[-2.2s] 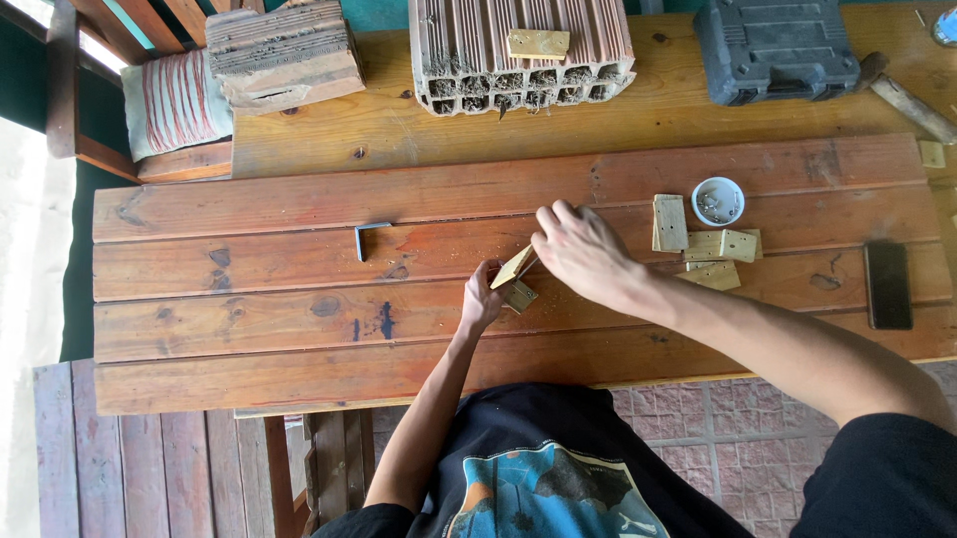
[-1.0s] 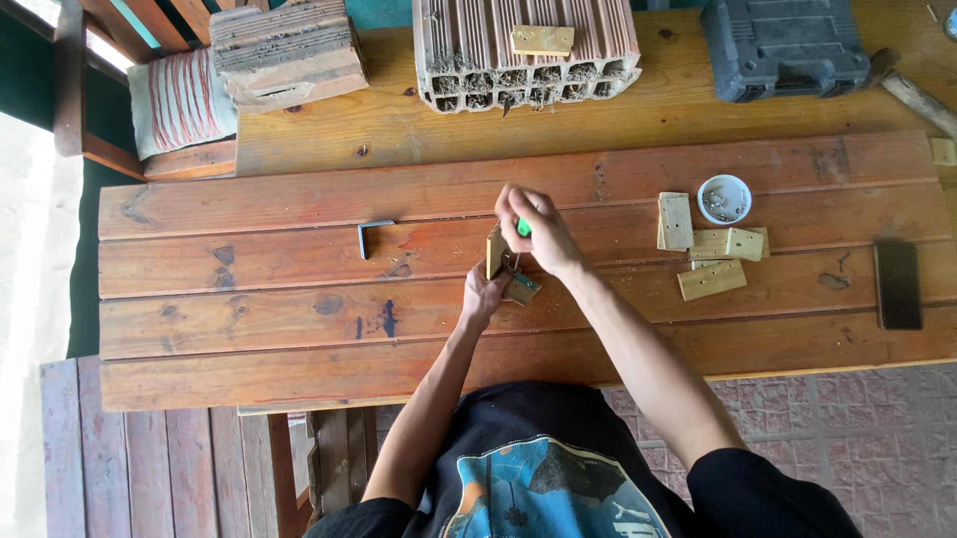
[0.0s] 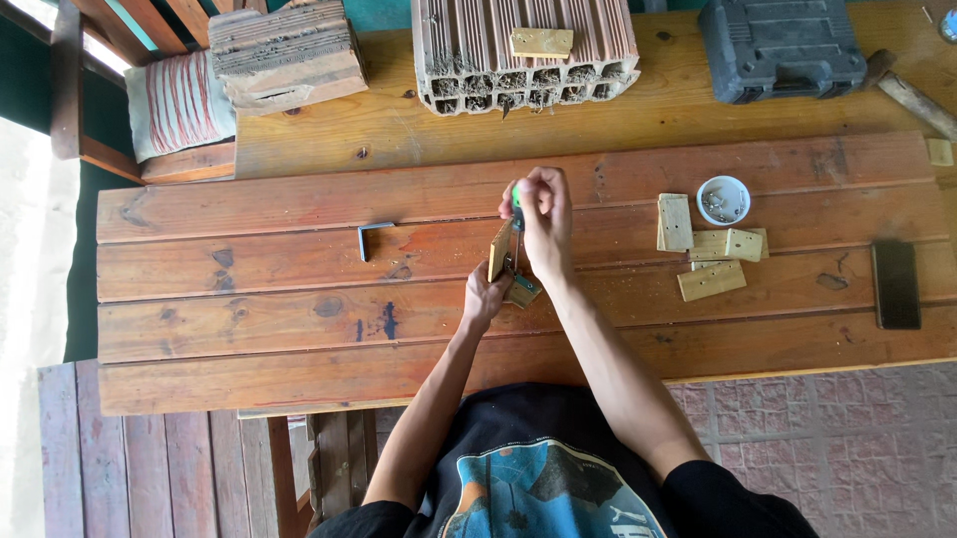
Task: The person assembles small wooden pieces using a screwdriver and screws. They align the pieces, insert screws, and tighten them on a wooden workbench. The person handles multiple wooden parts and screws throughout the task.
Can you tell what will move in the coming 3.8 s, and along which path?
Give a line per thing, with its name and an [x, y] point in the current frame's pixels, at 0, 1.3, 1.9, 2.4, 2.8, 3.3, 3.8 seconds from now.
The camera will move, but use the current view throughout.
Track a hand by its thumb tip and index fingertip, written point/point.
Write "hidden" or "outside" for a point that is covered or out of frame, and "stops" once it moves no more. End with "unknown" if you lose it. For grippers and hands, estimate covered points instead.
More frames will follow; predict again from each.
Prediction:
screwdriver with green and black handle: [517, 224] [514, 224] [524, 224] [517, 220] [578, 236] [568, 257] [566, 262]
long wooden piece with holes: [499, 250] [494, 251] [493, 248] [492, 248] [473, 235] [480, 239] [481, 240]
metal L-bracket: [519, 281] [517, 280] [514, 276] stops
right hand: [522, 182]/[523, 182] [513, 184]/[514, 188] [535, 169]/[521, 182] [504, 193]/[498, 191] [611, 209]/[605, 209] [595, 246]/[596, 239] [591, 253]/[595, 243]

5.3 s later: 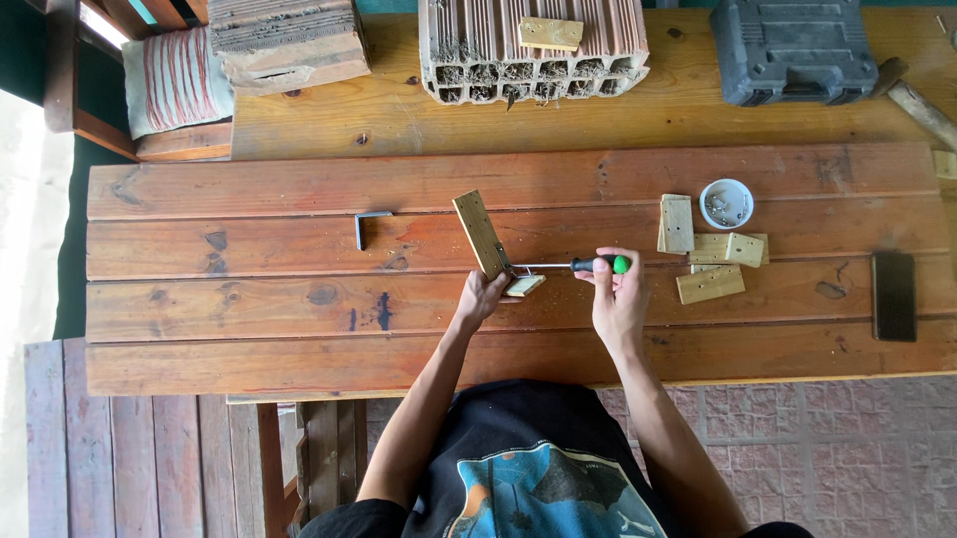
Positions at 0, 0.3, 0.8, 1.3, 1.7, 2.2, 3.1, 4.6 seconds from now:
screwdriver with green and black handle: [571, 265] [570, 267] [574, 269] [583, 288] [573, 281] [587, 287] [586, 282] [581, 281]
right hand: [600, 262]/[601, 252] [594, 270]/[598, 259] [596, 287]/[587, 258] [591, 291]/[598, 304] [598, 289]/[589, 275] [596, 289]/[609, 305] [601, 288]/[613, 280] [607, 292]/[602, 284]

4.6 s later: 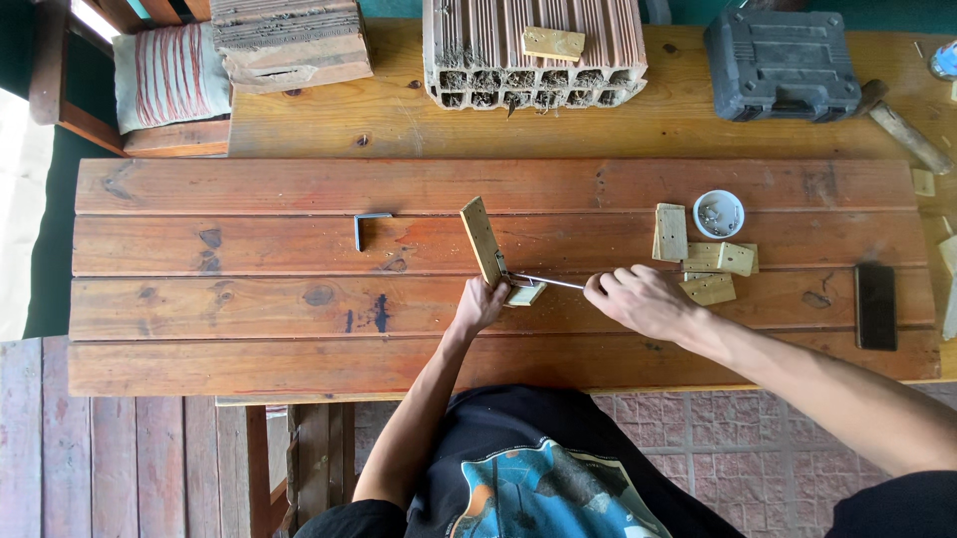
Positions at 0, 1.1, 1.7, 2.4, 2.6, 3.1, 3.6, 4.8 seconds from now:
right hand: [601, 297]/[596, 288] [599, 292]/[609, 293] [592, 286]/[604, 305] [606, 279]/[597, 275] [609, 279]/[621, 288] [597, 286]/[587, 279] [612, 287]/[603, 275] [601, 279]/[612, 281]

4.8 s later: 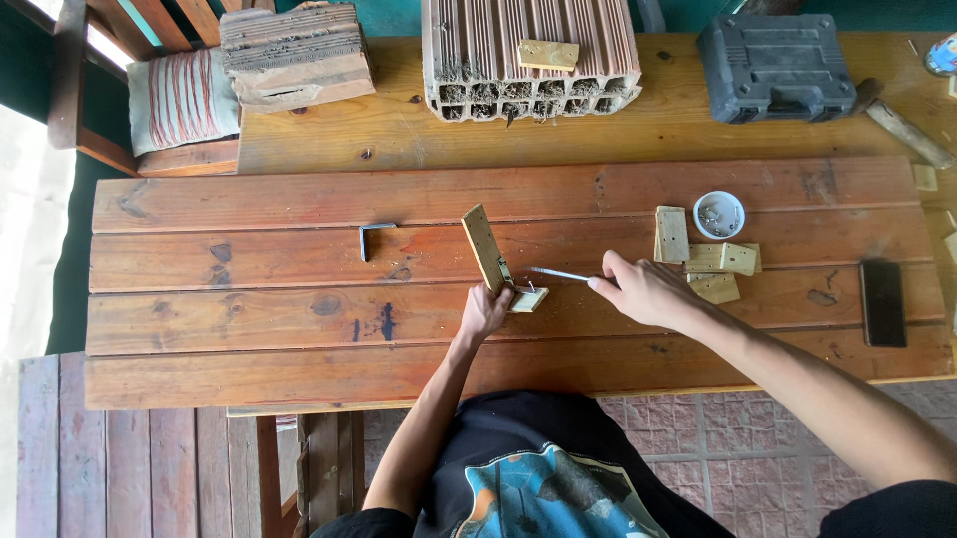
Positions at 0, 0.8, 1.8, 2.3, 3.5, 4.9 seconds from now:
right hand: [601, 280]/[613, 282] [601, 263]/[608, 272] [601, 278]/[613, 305] [607, 280]/[598, 267] [604, 277]/[611, 285] [615, 268]/[621, 272]

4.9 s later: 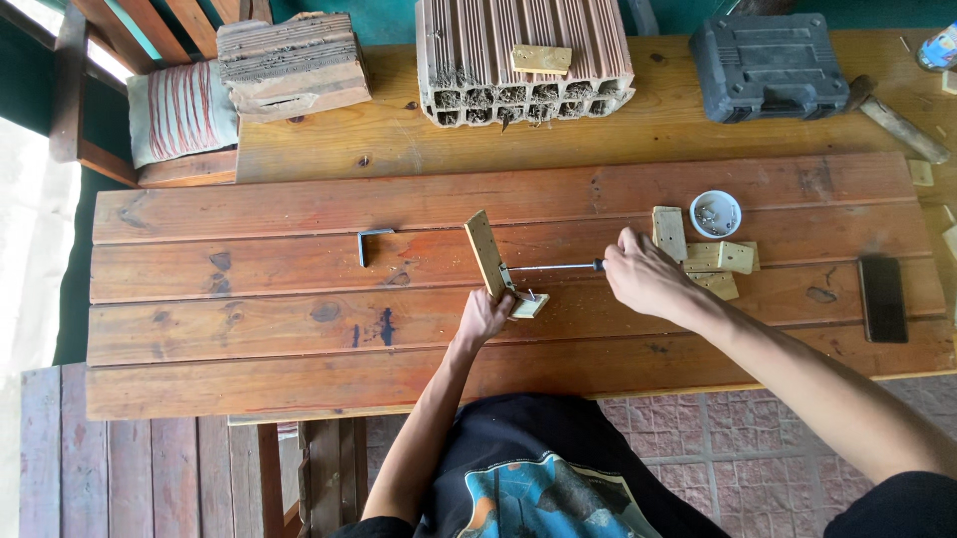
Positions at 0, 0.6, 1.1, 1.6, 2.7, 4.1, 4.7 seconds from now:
short wooden piece with holes: [529, 305] [530, 305] [528, 307] [525, 303] [518, 313] stops
right hand: [613, 270]/[620, 273] [617, 272]/[599, 254] [620, 277]/[593, 248] [595, 282]/[604, 277] [519, 287]/[519, 292] [513, 298]/[514, 293] [533, 287]/[526, 284]

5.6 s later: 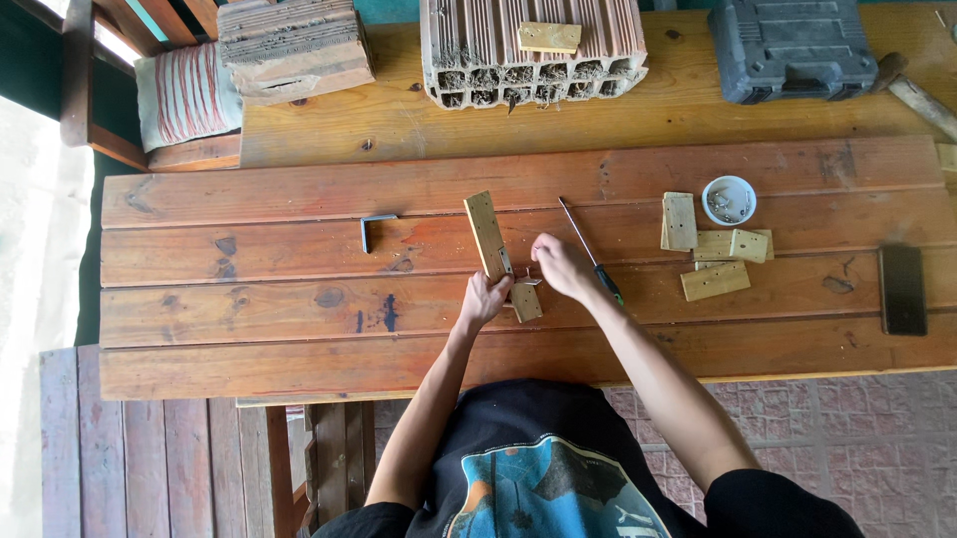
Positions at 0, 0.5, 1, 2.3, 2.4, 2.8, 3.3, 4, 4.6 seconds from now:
long wooden piece with holes: [487, 236] [484, 241] [490, 242] [551, 244] [551, 247] [549, 243] [569, 265] [543, 257] [543, 257]
metal L-bracket: [508, 271] [502, 276] [511, 274] [587, 272] [588, 272] [587, 269] [607, 269] [575, 269] [419, 243]
metal screw: [528, 282] [520, 296] [527, 296] [602, 293] [604, 295] [605, 290] hidden hidden hidden
left hand: [512, 275]/[505, 288] [502, 285]/[493, 297] [513, 285]/[504, 294] [594, 283]/[588, 293] [597, 283]/[592, 293] [596, 277]/[591, 289] [597, 287]/[590, 325] [540, 291]/[526, 309] [415, 273]/[415, 268]
right hand: [542, 252]/[535, 260] [520, 270]/[540, 272] [553, 265]/[553, 271] [725, 185]/[720, 180] [729, 185]/[723, 180] [645, 242]/[628, 276] [623, 280]/[621, 291] [600, 281]/[598, 279] [442, 246]/[440, 247]

